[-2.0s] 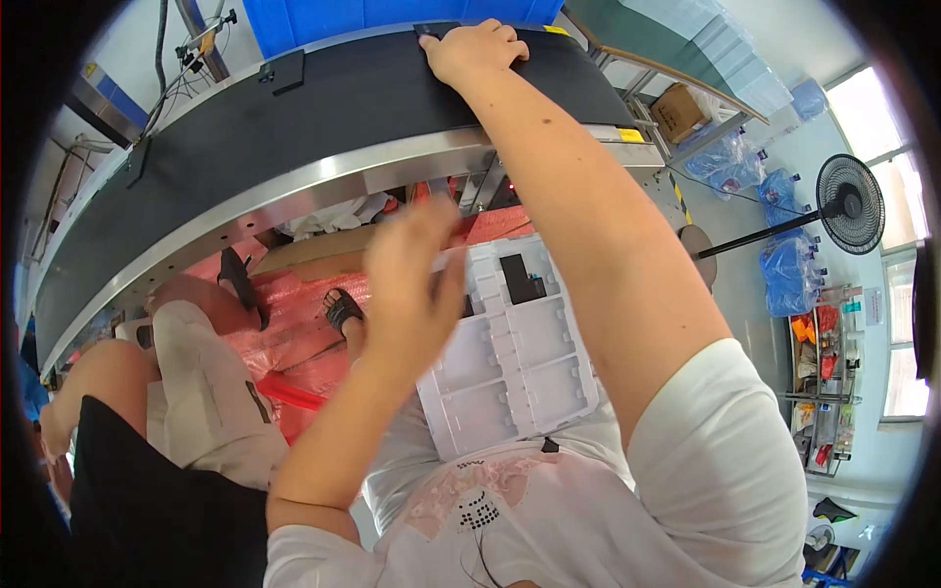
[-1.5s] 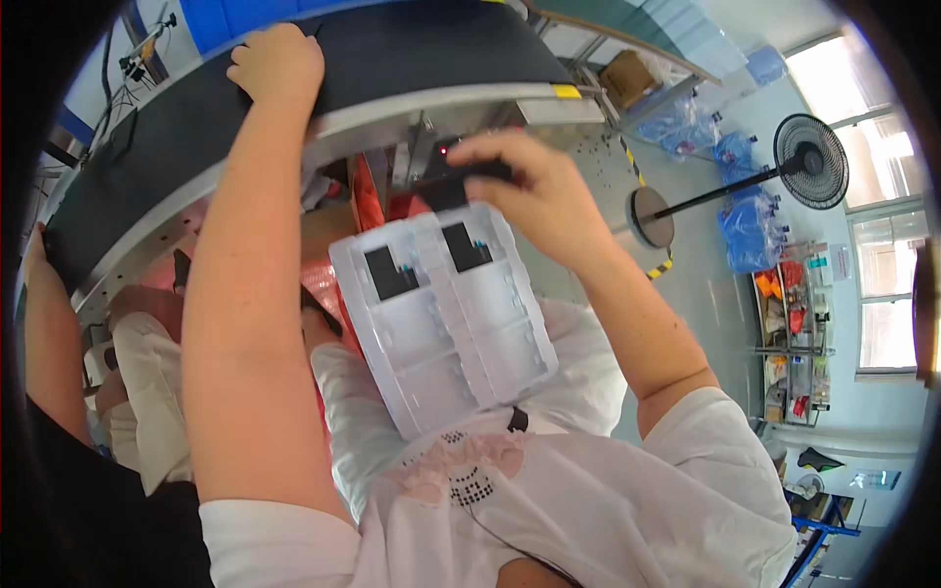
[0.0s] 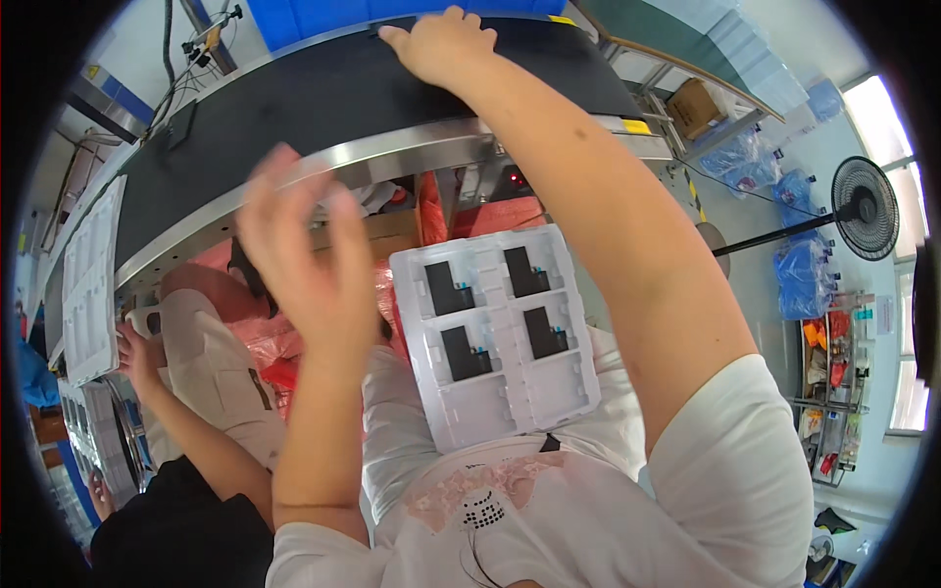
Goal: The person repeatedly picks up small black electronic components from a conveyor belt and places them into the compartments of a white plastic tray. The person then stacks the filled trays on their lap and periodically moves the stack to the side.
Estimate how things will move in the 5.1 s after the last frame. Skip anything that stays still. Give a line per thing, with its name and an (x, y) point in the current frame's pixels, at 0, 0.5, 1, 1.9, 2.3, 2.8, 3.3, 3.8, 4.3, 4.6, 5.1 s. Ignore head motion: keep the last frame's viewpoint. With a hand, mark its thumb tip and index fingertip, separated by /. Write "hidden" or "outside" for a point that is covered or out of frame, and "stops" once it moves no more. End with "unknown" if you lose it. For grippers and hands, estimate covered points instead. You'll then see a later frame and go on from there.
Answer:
white plastic compartment tray: (494, 337) (494, 337) (494, 337) (494, 337) (494, 337) (534, 322) hidden hidden hidden hidden hidden
white plastic compartment tray: (93, 279) (93, 279) (93, 279) (93, 279) (305, 198) (456, 369) (497, 339) stops
small black electronic component: (394, 29) (498, 107) (557, 377) (535, 378) (532, 376) (532, 376) hidden hidden hidden hidden hidden
small black electronic component: (179, 125) (239, 84) (442, 342) (468, 413) (463, 409) hidden hidden hidden hidden hidden hidden
small black electronic component: hidden hidden hidden hidden hidden (160, 275) (160, 275) (160, 275) (160, 275) (358, 29) (415, 190)
small black electronic component: hidden hidden hidden hidden hidden (75, 303) (75, 303) (75, 303) (75, 303) (75, 303) (211, 136)
left hand: (345, 195)/(325, 165) (246, 93)/(221, 103) (426, 330)/(400, 305) (464, 399)/(448, 378) (215, 244)/(256, 216) (353, 383)/(357, 370) (406, 341)/(401, 338) (420, 347)/(409, 337) (432, 368)/(409, 347) (425, 360)/(391, 332) (308, 53)/(276, 58)
right hand: (389, 35)/(427, 29) (502, 126)/(505, 101) (557, 368)/(544, 352) (542, 418)/(541, 390) (537, 412)/(547, 382) (576, 363)/(587, 339) (560, 370)/(586, 338) (568, 377)/(580, 373) (515, 143)/(518, 97) (372, 42)/(412, 29) (495, 172)/(486, 143)

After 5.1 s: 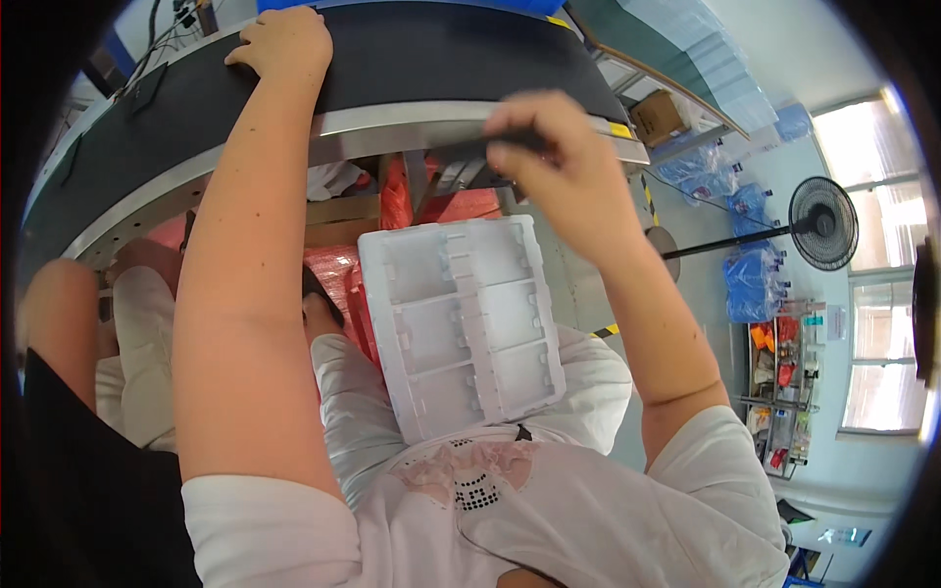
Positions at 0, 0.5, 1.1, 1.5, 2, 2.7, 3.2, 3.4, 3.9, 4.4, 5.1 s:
small black electronic component: (485, 147) (500, 257) stops
small black electronic component: (235, 62) (359, 27) (422, 270) stops
small black electronic component: (146, 90) (146, 90) (146, 90) (301, 25) (487, 22) (558, 91) (522, 329) (508, 321) (501, 311) stops
small black electronic component: (68, 162) (68, 162) (68, 162) (68, 162) (68, 162) hidden hidden hidden (407, 344) (432, 336) (431, 338)
small black electronic component: hidden hidden hidden (102, 134) (102, 134) (102, 134) hidden hidden hidden hidden (595, 156)
small black electronic component: hidden hidden hidden hidden hidden (97, 122) (97, 122) (97, 122) (97, 122) (97, 122) (314, 333)
left hand: (318, 16)/(284, 16) (352, 46)/(328, 27) (412, 267)/(407, 232) (419, 279)/(404, 246) (425, 282)/(425, 264) (510, 5)/outside (508, 42)/(465, 8) (494, 60)/(450, 30) (405, 329)/(391, 324) (422, 331)/(416, 320) (369, 27)/(331, 23)
right hand: (502, 157)/(497, 128) (500, 264)/(495, 231) unknown

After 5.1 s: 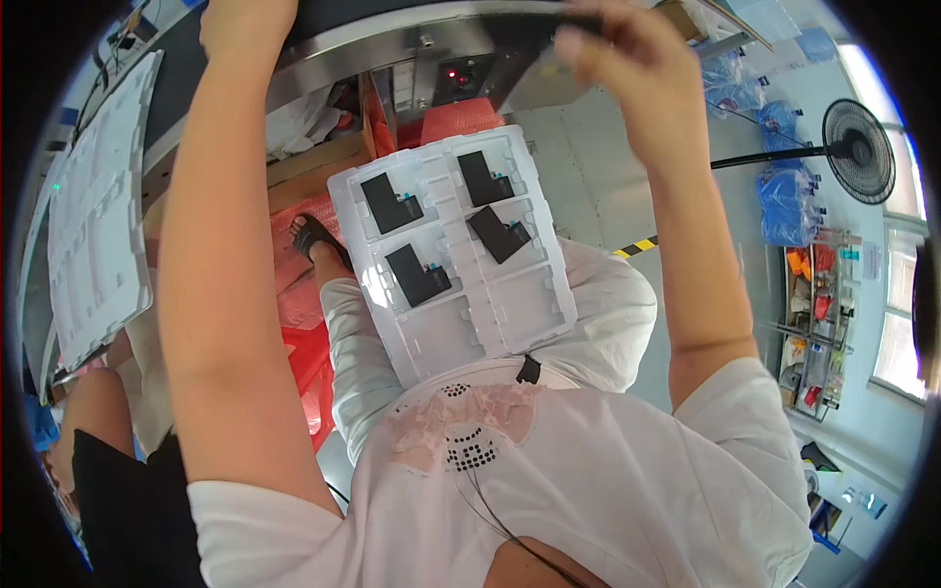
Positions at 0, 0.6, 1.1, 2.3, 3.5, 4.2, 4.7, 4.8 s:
white plastic compartment tray: (100, 213) (100, 213) (100, 213) (348, 172) (446, 246) (457, 252) stops
small black electronic component: (498, 234) (498, 234) (477, 216) (509, 235) hidden hidden hidden hidden
small black electronic component: (541, 32) (521, 302) (523, 300) (523, 300) hidden hidden hidden hidden
small black electronic component: (280, 290) (427, 338) (423, 331) (432, 326) hidden hidden hidden hidden
small black electronic component: hidden hidden hidden hidden outside outside outside (433, 13)
small black electronic component: hidden hidden hidden hidden (97, 114) (157, 40) (230, 4) (259, 44)
left hand: outside (422, 323)/(416, 307) (417, 322)/(396, 301) (212, 292)/(245, 252) (364, 278)/(355, 264) (184, 3)/(141, 32) (201, 15)/(185, 19) (218, 36)/(211, 25)
right hand: (568, 47)/(566, 34) (530, 305)/(530, 286) (481, 221)/(466, 206) (465, 353)/(436, 346) (538, 244)/(545, 244) outside outside outside

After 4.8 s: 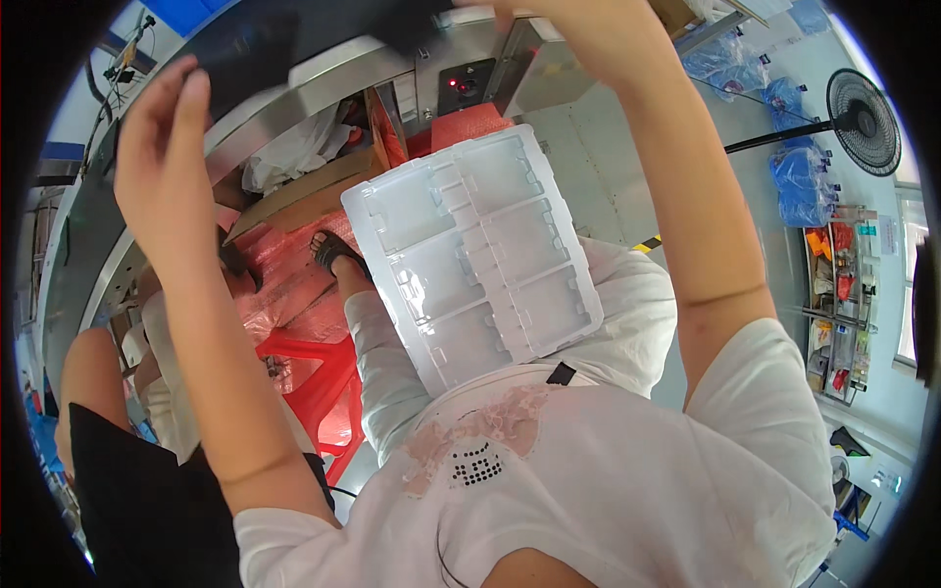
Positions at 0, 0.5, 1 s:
white plastic compartment tray: (472, 257) (472, 257) (446, 250)
small black electronic component: (412, 22) (490, 173) (487, 175)
small black electronic component: (243, 76) (405, 215) (390, 213)
left hand: (198, 76)/(190, 66) (390, 198)/(383, 180) (396, 247)/(371, 219)
right hand: outside (498, 169)/(487, 140) (544, 253)/(559, 240)

